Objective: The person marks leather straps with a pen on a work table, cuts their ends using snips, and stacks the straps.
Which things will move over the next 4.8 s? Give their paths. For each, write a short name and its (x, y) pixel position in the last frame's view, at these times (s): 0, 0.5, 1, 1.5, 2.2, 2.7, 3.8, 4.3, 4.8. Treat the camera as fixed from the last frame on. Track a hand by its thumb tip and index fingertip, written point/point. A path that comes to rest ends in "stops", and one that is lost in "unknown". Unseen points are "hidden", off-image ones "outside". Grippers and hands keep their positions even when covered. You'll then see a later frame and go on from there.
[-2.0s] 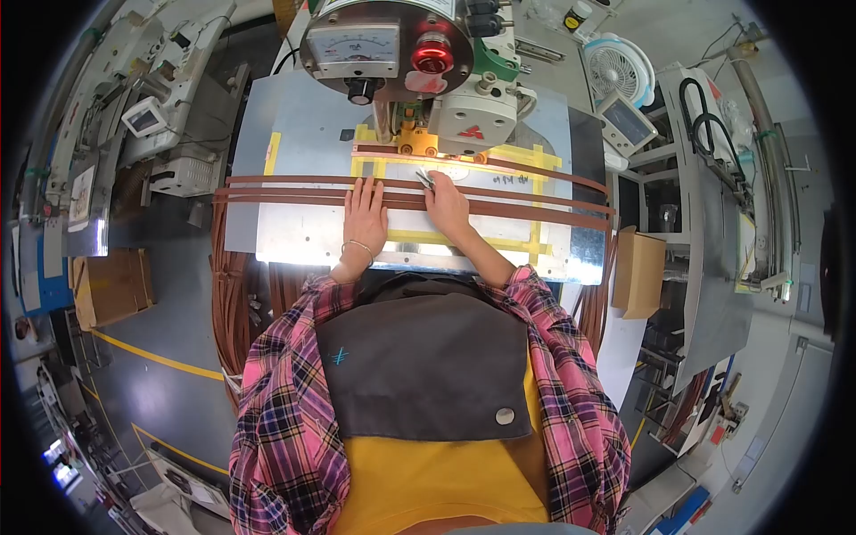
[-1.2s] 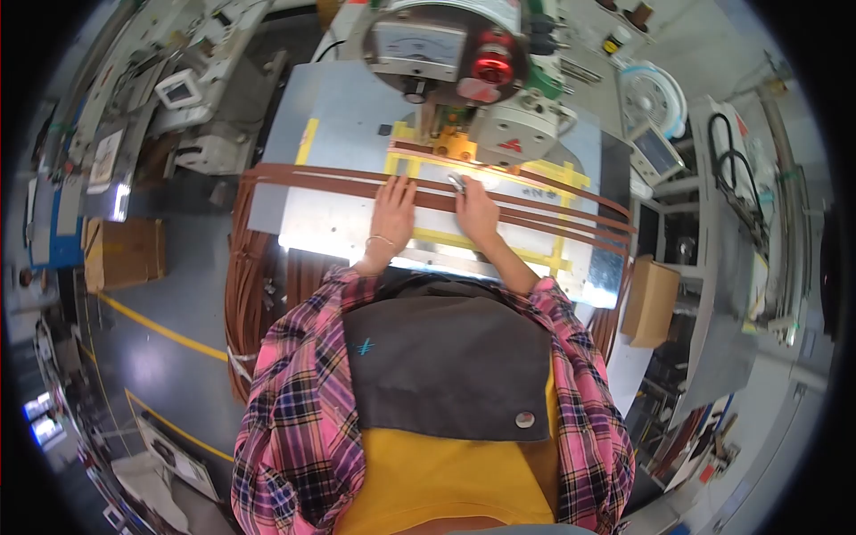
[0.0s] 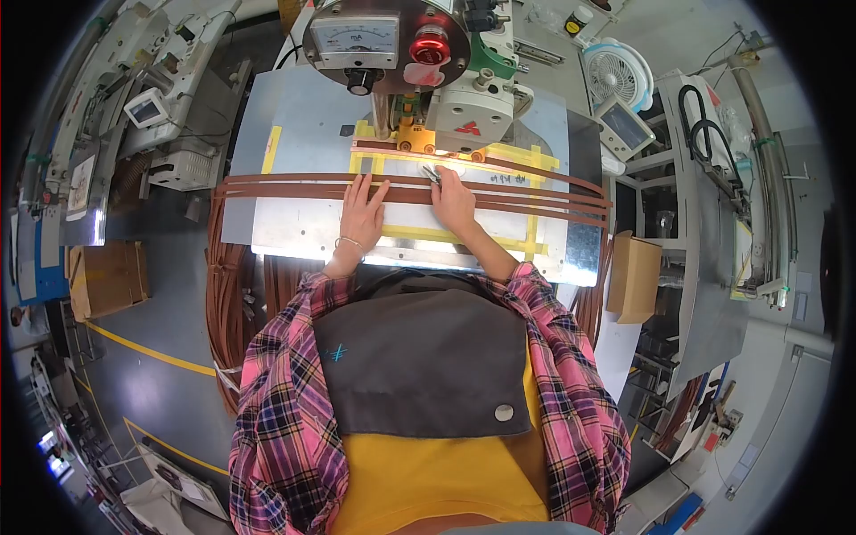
small metal thread snips: (432, 174) (433, 154) (432, 171) (513, 191) (535, 191) (542, 195) (546, 193) (501, 176) (515, 177)
long brown leather strap: (408, 179) (408, 179) (408, 179) (462, 180) (446, 177) (453, 178) (568, 199) stops
long brown leather strap: (408, 191) (408, 191) (408, 191) (453, 191) (427, 186) (429, 186) (437, 205) stops
long brown leather strap: (408, 199) (408, 199) (408, 199) (454, 198) (426, 193) (428, 193) (435, 212) stops
left hand: (381, 205)/(387, 183) (371, 203)/(379, 185) (365, 199)/(374, 180) (370, 205)/(377, 183) (392, 203)/(399, 179) (396, 202)/(402, 180) (393, 192)/(393, 175) (411, 197)/(414, 181) (448, 211)/(452, 195)
right hand: (435, 186)/(440, 169) (432, 166)/(441, 153) (434, 177)/(441, 168) (514, 197)/(523, 179) (535, 196)/(540, 186) (539, 198)/(545, 189) (545, 198)/(549, 189) (502, 186)/(507, 172) (515, 188)/(520, 175)

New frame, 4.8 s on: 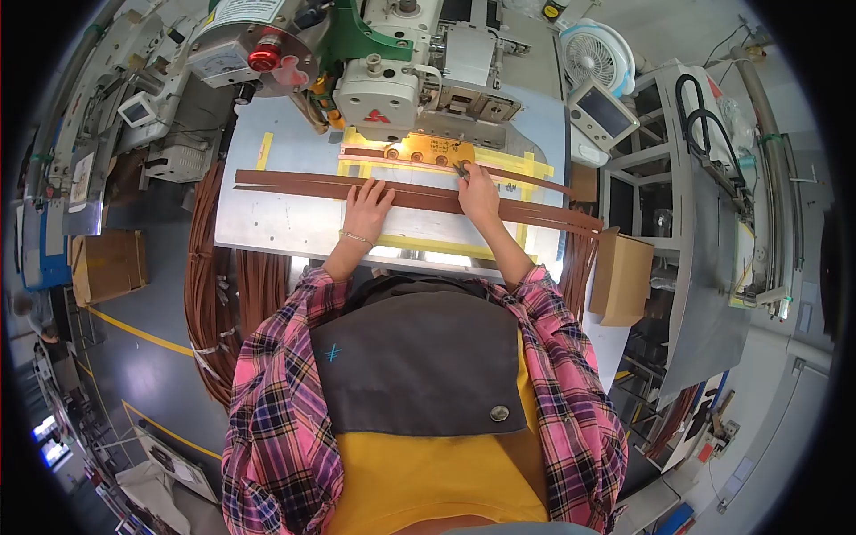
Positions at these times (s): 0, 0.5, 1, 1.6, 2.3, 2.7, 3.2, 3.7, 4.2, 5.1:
small metal thread snips: (461, 170) (477, 155) (503, 196) (437, 199) (421, 186) (514, 181) (517, 176) (520, 174) (512, 186) (496, 209)
long brown leather strap: (519, 178) (519, 178) (502, 200) (423, 214) (364, 269) (395, 280) stops
long brown leather strap: (420, 189) (420, 189) (420, 189) (420, 189) (368, 183) (455, 176) (466, 172) (473, 172) (473, 173) (473, 156)
left hand: (387, 206)/(391, 190) (399, 209)/(401, 194) (443, 198)/(437, 201) (387, 214)/(401, 217) (259, 231)/(257, 215) (358, 193)/(352, 169) (362, 184)/(360, 162) (358, 184)/(360, 161) (365, 186)/(365, 161) (340, 206)/(346, 185)
right hand: (461, 181)/(467, 167) (474, 166)/(481, 159) (500, 204)/(503, 195) (438, 208)/(425, 204) (417, 196)/(425, 186) (501, 185)/(508, 183) (508, 179)/(514, 177) (509, 178)/(515, 176) (398, 202)/(384, 175) (499, 214)/(498, 195)

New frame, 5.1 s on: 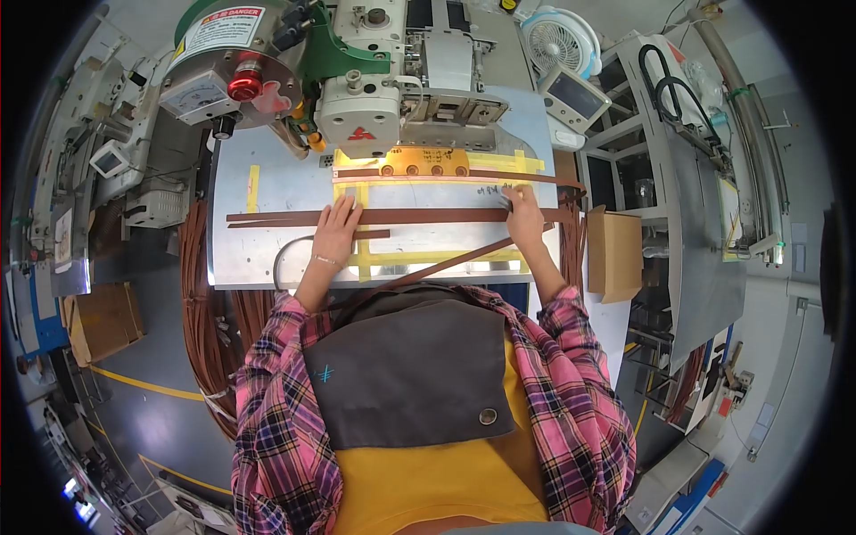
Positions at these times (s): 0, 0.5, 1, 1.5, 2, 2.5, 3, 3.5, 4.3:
small metal thread snips: (508, 203) (507, 199) (530, 190) (570, 176) (593, 164) (600, 152) (616, 157) (644, 174) (665, 198)
long brown leather strap: (399, 281) (358, 291) (343, 276) (420, 237) (415, 239) (426, 234) (456, 233) (508, 232) (600, 218)
long brown leather strap: (408, 213) (388, 204) (379, 192) stops
long brown leather strap: (408, 219) (389, 212) (379, 199) stops
left hand: (354, 223)/(357, 201) (304, 223)/(309, 205) (373, 234)/(379, 217) (426, 236)/(424, 250) (417, 243)/(415, 239) (417, 231)/(422, 236) (449, 236)/(451, 235) (487, 233)/(492, 237) (586, 219)/(585, 228)
right hand: (512, 208)/(508, 190) (502, 202)/(509, 193) (449, 224)/(445, 200) (541, 167)/(525, 167) (572, 151)/(556, 147) (576, 140)/(567, 147) (594, 139)/(591, 155) (626, 157)/(618, 165) (665, 186)/(640, 179)

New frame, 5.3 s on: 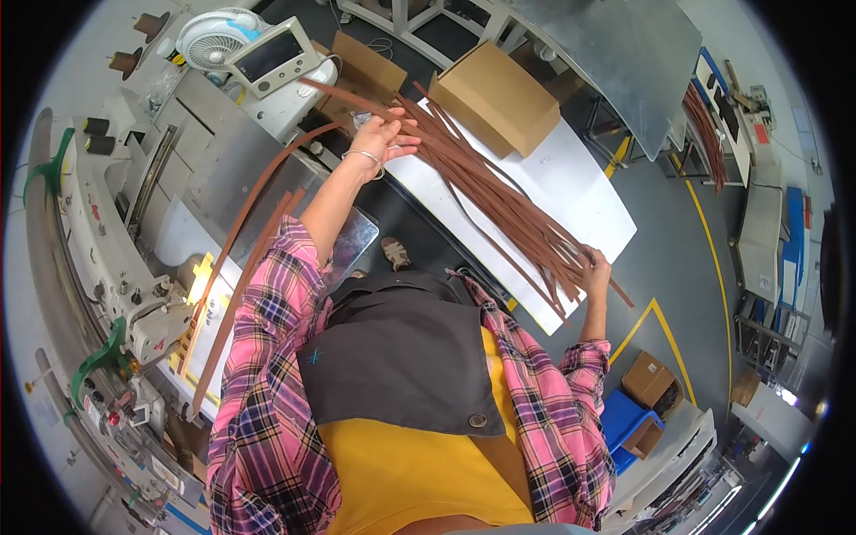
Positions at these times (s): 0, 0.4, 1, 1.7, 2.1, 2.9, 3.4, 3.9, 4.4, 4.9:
small metal thread snips: hidden hidden hidden hidden hidden (191, 319) hidden hidden hidden (267, 236)
long brown leather strap: (492, 187) (470, 191) hidden hidden hidden hidden hidden hidden hidden hidden
long brown leather strap: (238, 285) (238, 285) (236, 303) (249, 305) (253, 298) (256, 283) stops
long brown leather strap: (245, 288) (245, 288) (242, 306) (255, 309) (258, 303) (260, 288) stops
left hand: (401, 118)/(402, 116) (362, 229)/(356, 210) (235, 338)/(210, 335) (219, 370)/(204, 364) (220, 364)/(206, 361) (218, 366)/(207, 362) (219, 360)/(206, 356) (208, 333)/(203, 331) (209, 321)/(206, 322) (212, 316)/(209, 319)
right hand: (581, 256)/(583, 246) (538, 249)/(540, 249) (266, 231)/(251, 226) (276, 222)/(274, 217) (234, 290)/(228, 287) (193, 322)/(192, 315) (208, 305)/(200, 305) (214, 336)/(210, 335) (225, 312)/(216, 312) (266, 238)/(258, 232)

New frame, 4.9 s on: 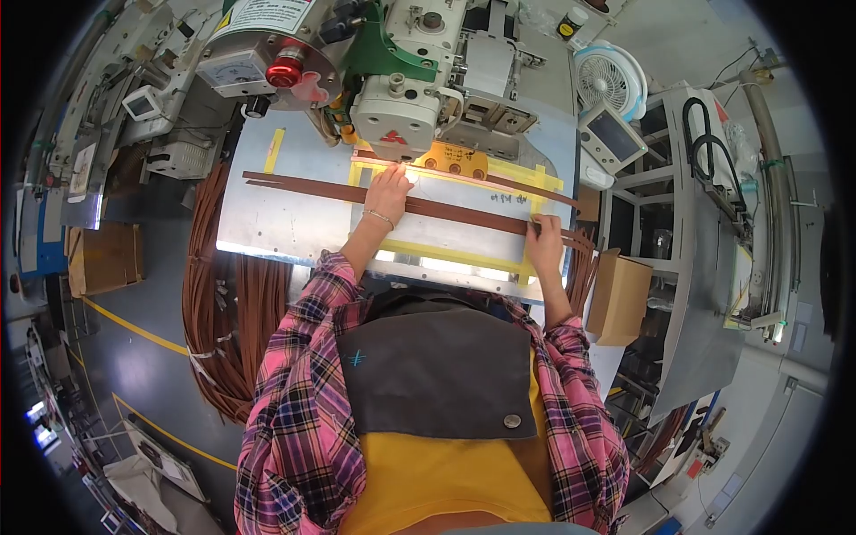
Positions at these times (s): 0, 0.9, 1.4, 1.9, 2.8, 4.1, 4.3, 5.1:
long brown leather strap: (425, 205) (425, 205) (425, 205) (425, 205) (425, 205) (395, 187) (386, 183) (386, 183)
long brown leather strap: (424, 211) (424, 211) (424, 211) (424, 211) (424, 211) (394, 196) (384, 193) (384, 193)
left hand: (411, 185)/(404, 182) (399, 182)/(393, 180) (397, 181)/(390, 179) (397, 181)/(391, 179) (386, 203)/(354, 182) (357, 202)/(344, 181) stops
right hand: (530, 226)/(534, 217) (520, 235)/(533, 223) (517, 234)/(530, 220) (517, 233)/(530, 219) (509, 230)/(518, 218) (530, 238)/(534, 221) stops

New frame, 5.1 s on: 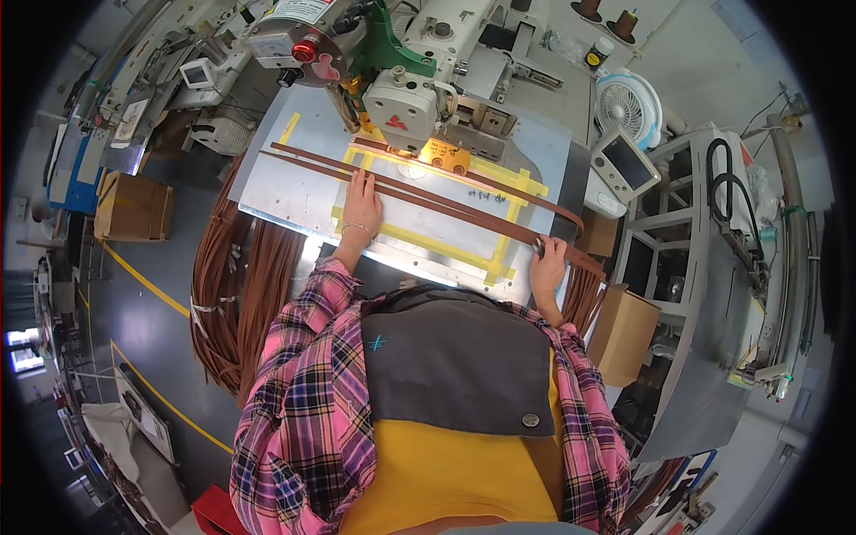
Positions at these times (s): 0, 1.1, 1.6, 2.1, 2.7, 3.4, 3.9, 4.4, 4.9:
small metal thread snips: (539, 247) (537, 246) (537, 247) (532, 241) (423, 195) (394, 148) (391, 148) (400, 175) (396, 181)
left hand: (376, 195)/(372, 175) (373, 194)/(371, 174) (373, 195)/(370, 175) (357, 191)/(353, 170) stops
right hand: (539, 254)/(543, 238) (538, 253)/(541, 239) (537, 253)/(541, 238) (531, 246)/(534, 231) (421, 208)/(425, 187) (390, 166)/(397, 150) (390, 165)/(394, 152) (399, 185)/(405, 169) (400, 190)/(401, 173)

